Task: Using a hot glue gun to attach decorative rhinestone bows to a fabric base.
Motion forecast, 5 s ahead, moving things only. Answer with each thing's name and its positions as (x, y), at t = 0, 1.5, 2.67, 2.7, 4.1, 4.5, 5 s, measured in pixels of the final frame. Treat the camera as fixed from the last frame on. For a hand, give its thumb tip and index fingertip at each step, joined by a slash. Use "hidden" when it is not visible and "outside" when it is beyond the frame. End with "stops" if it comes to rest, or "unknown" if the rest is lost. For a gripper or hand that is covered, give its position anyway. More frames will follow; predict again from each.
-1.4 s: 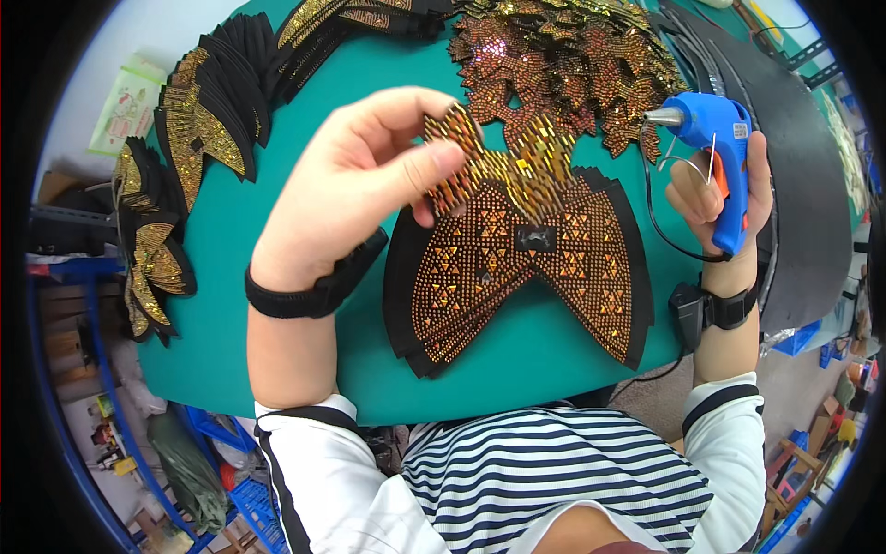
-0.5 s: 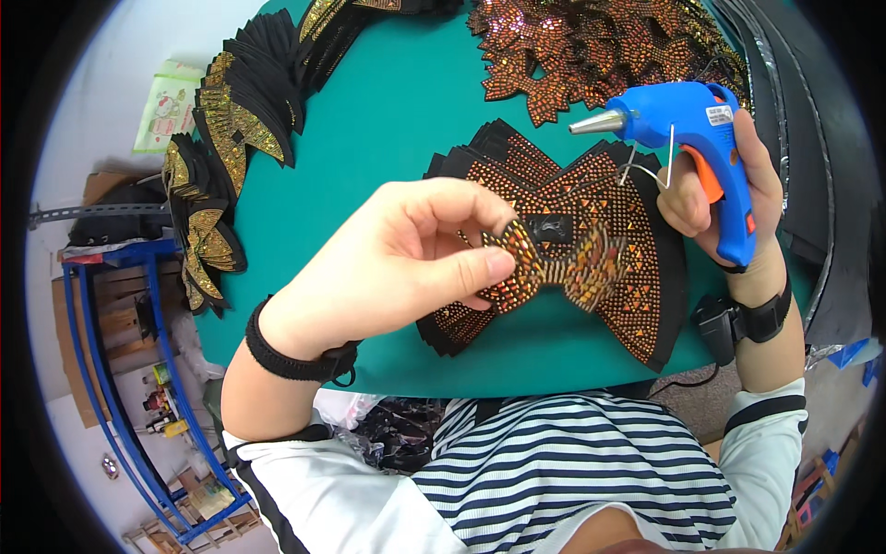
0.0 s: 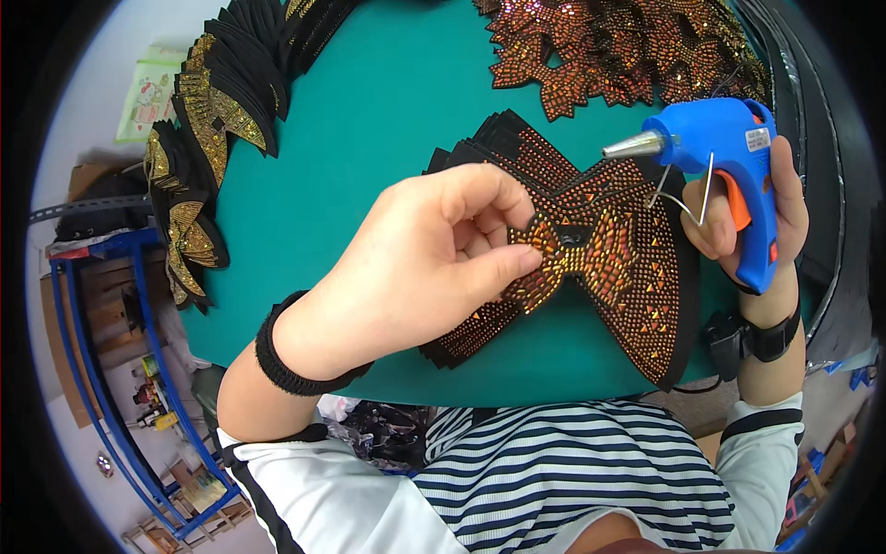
small rhinestone bow: (570, 259) (568, 234) stops
left hand: (524, 265)/(516, 229) (517, 225)/(513, 185) (482, 242)/(522, 216) (477, 255)/(532, 232) (494, 274)/(555, 233) (469, 269)/(540, 246) (502, 284)/(547, 251)
right hand: (785, 139)/(704, 147) (793, 149)/(696, 149) (795, 145)/(706, 168) (794, 145)/(707, 168) (795, 149)/(698, 162) (793, 143)/(698, 155) (794, 147)/(696, 151)

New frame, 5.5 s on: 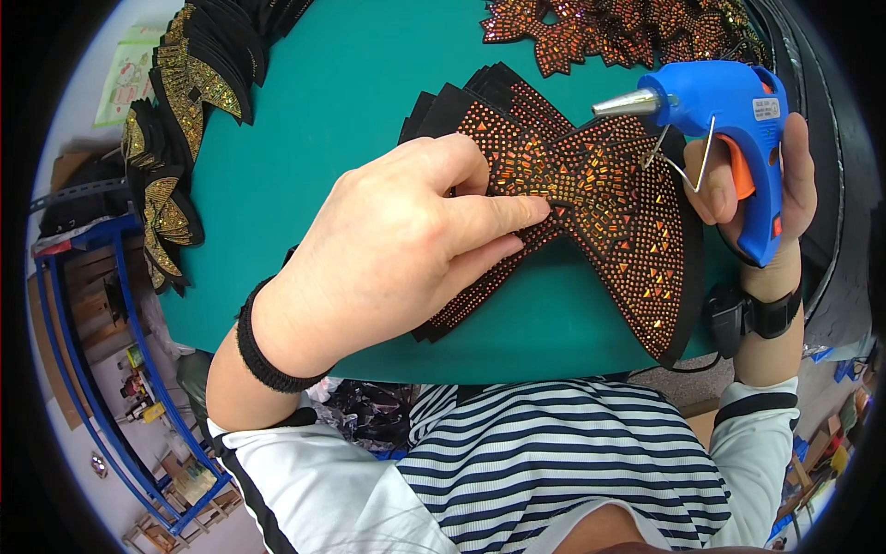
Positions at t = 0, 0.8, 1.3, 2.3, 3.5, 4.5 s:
blue hot glue gun: (727, 118) (727, 117) (726, 117) (726, 120) (762, 99) (757, 92)
small rhinestone bow: (562, 187) (562, 187) (562, 187) (562, 187) (145, 233) (154, 218)
large black rhinestone bow base: (562, 193) (562, 193) (562, 193) (562, 193) (146, 237) (154, 223)
left hand: (493, 244)/(540, 207) (502, 262)/(543, 210) (481, 216)/(559, 188) (421, 177)/(432, 112) (133, 261)/(134, 246) (195, 239)/(149, 241)
right hand: (801, 121)/(704, 117) (803, 119)/(706, 119) (804, 119)/(706, 115) (799, 122)/(706, 113) (787, 100)/(739, 64) (787, 108)/(745, 76)

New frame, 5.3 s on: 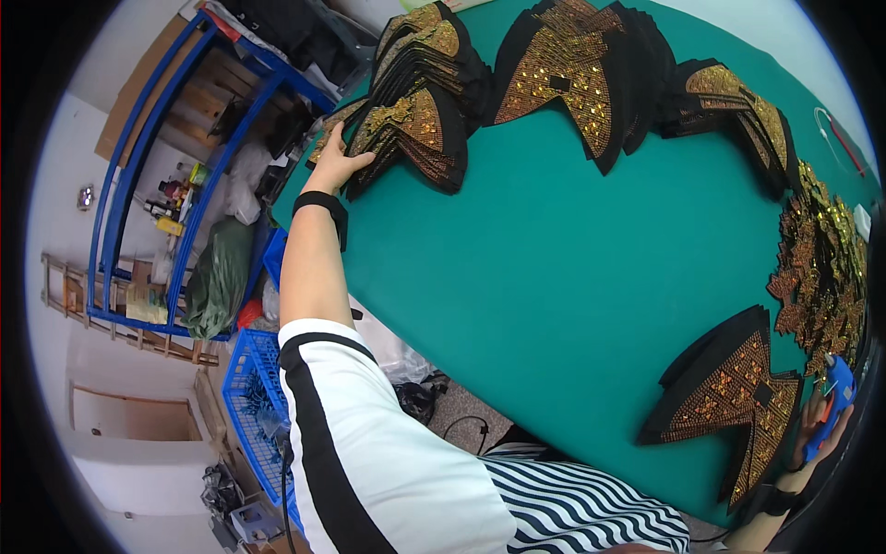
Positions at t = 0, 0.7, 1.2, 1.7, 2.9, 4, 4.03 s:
blue hot glue gun: (839, 391) (829, 402) (810, 429) (805, 429) (804, 433) (851, 403) (850, 402)
small rhinestone bow: hidden hidden (795, 296) (795, 296) (803, 286) (783, 396) (783, 399)
left hand: (373, 155)/(343, 125) (379, 171)/(342, 138) (628, 186)/(642, 148) (774, 303)/(793, 276) (789, 293)/(787, 273) (779, 371)/(780, 349) (779, 378)/(779, 355)
right hand: (847, 405)/(837, 377) (841, 413)/(821, 406) (834, 452)/(813, 408) (824, 449)/(807, 415) (816, 459)/(809, 423) unknown

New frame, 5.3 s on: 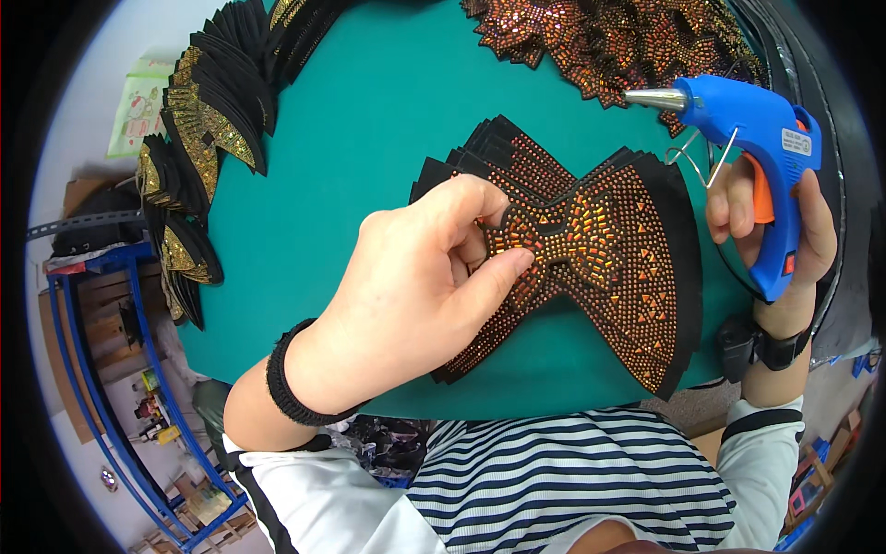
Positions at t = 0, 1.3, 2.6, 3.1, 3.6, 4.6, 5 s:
blue hot glue gun: (759, 136) (761, 146) (764, 143) (762, 141) (754, 136) (760, 107) (761, 101)
small rhinestone bow: (551, 247) (549, 239) (552, 238) (552, 238) (552, 238) (269, 241) (167, 258)
large black rhinestone bow base: (552, 241) (552, 241) (552, 241) (552, 241) (552, 241) (273, 243) (170, 259)
left hand: (506, 260)/(495, 226) (507, 241)/(487, 196) (475, 258)/(543, 235) (482, 274)/(548, 235) (413, 222)/(412, 174) (216, 269)/(206, 261) (148, 287)/(143, 283)
right hand: (816, 163)/(734, 147) (822, 179)/(731, 155) (827, 180)/(738, 159) (824, 177)/(733, 158) (810, 163)/(730, 147) (795, 134)/(750, 113) (788, 77)/(713, 42)

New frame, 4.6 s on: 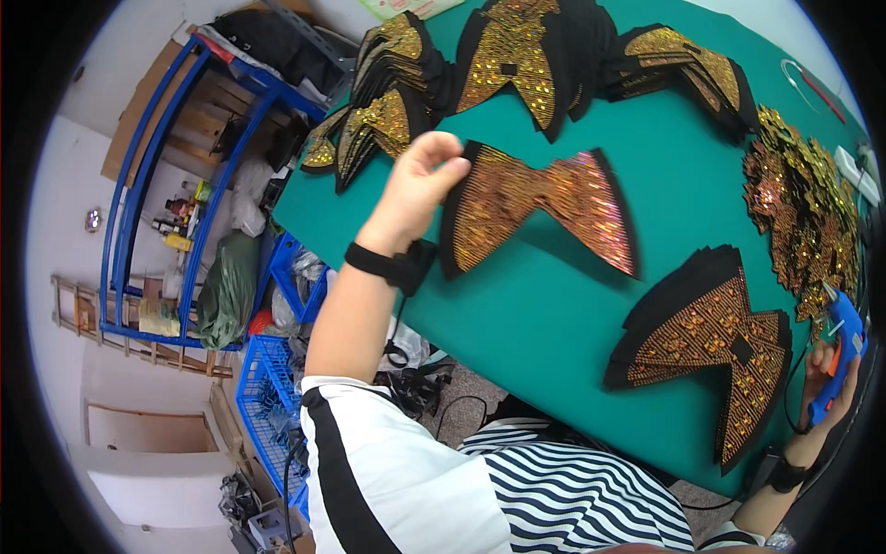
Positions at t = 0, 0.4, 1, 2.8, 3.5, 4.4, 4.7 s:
blue hot glue gun: (844, 332) (849, 324) (839, 335) (836, 342) (834, 348) (859, 357) (840, 379)
small rhinestone bow: (540, 190) (368, 111) stops
large black rhinestone bow base: (540, 194) (370, 115) stops
left hand: (462, 164)/(458, 149) (321, 116)/(319, 109) (313, 118)/(307, 114) (362, 140)/(365, 118) (408, 172)/(434, 146) (666, 78)/(656, 44) (628, 42)/(618, 23)
right hand: (853, 357)/(838, 333) (866, 317)/(846, 283) (856, 346)/(837, 330) (845, 357)/(823, 342) (848, 363)/(821, 353) unknown

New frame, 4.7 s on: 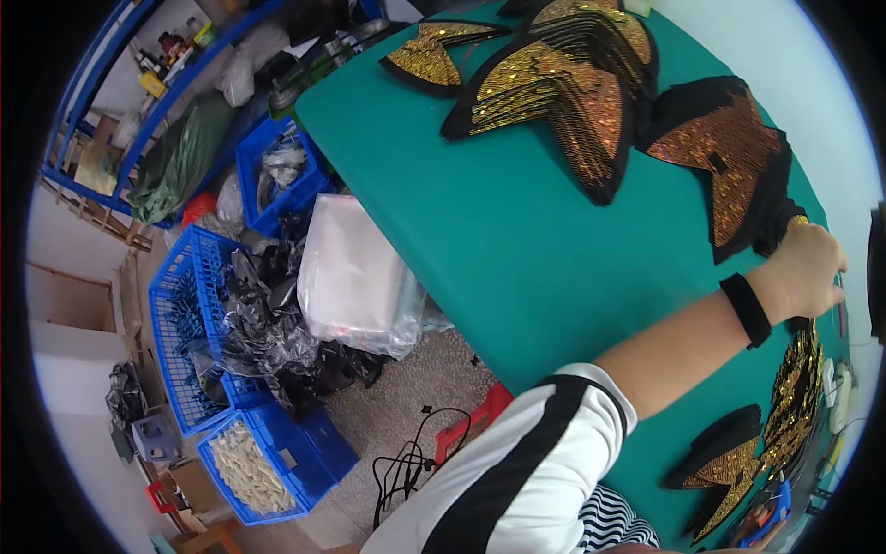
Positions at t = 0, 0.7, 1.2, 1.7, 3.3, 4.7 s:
blue hot glue gun: (773, 510) (782, 494) (777, 503) (780, 498) (767, 506) (768, 498)
left hand: (833, 299)/(833, 272) (815, 229)/(808, 212) (780, 121)/(774, 120) (536, 79)/(507, 45) unknown
right hand: (794, 514)/(785, 487) (806, 492)/(790, 473) (790, 515)/(776, 489) (795, 499)/(780, 478) (781, 510)/(765, 501) (780, 505)/(772, 490)

